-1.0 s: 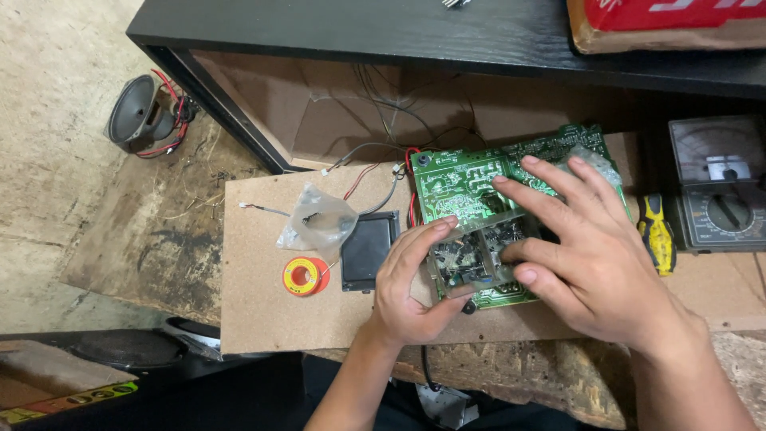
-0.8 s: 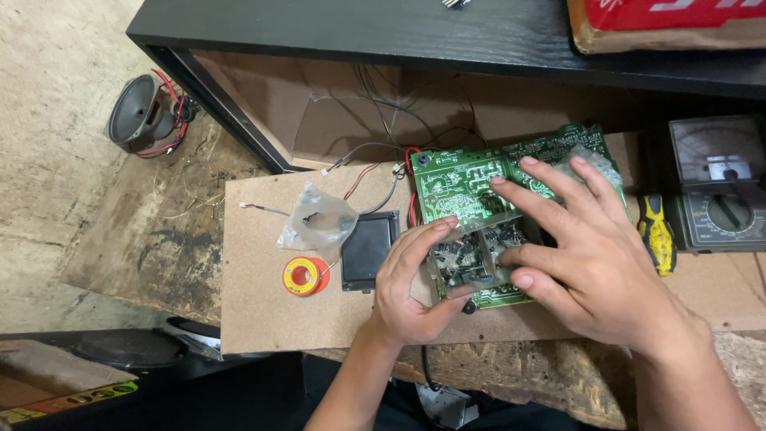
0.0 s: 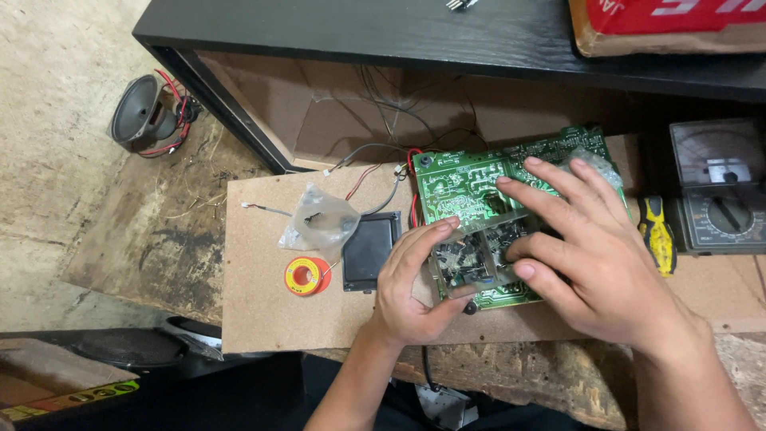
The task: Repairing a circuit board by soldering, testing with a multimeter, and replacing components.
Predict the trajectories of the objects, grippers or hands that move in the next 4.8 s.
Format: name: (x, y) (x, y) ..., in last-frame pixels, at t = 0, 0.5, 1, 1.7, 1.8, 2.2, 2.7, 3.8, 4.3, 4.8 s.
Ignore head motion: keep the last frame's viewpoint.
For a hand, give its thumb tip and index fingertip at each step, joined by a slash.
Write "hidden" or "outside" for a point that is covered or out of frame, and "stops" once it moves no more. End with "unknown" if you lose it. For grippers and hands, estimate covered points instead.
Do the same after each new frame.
right hand: (518, 264)/(521, 264) (516, 271)/(511, 259) (514, 275)/(508, 266) (513, 277)/(512, 265) (514, 276)/(517, 272) (535, 262)/(526, 257) (554, 261)/(533, 256) (536, 275)/(516, 255) (531, 276)/(530, 267) (545, 273)/(517, 242)

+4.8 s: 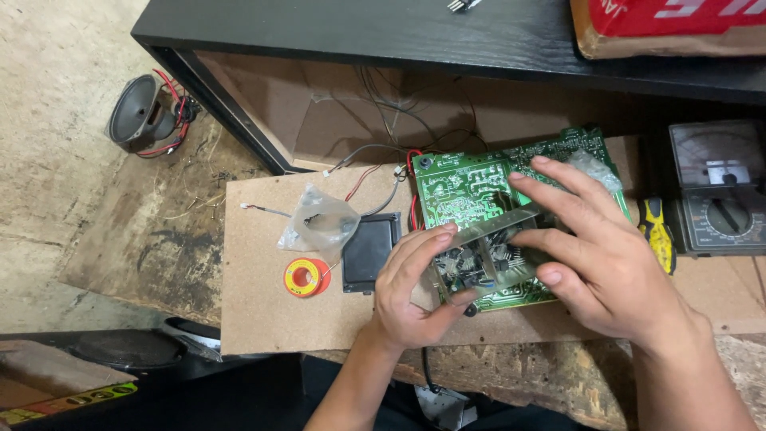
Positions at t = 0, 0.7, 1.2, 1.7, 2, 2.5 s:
right hand: (546, 274)/(518, 243) (539, 278)/(509, 241) (592, 267)/(542, 226) (624, 260)/(559, 230) (626, 257)/(559, 228) (659, 237)/(591, 207)

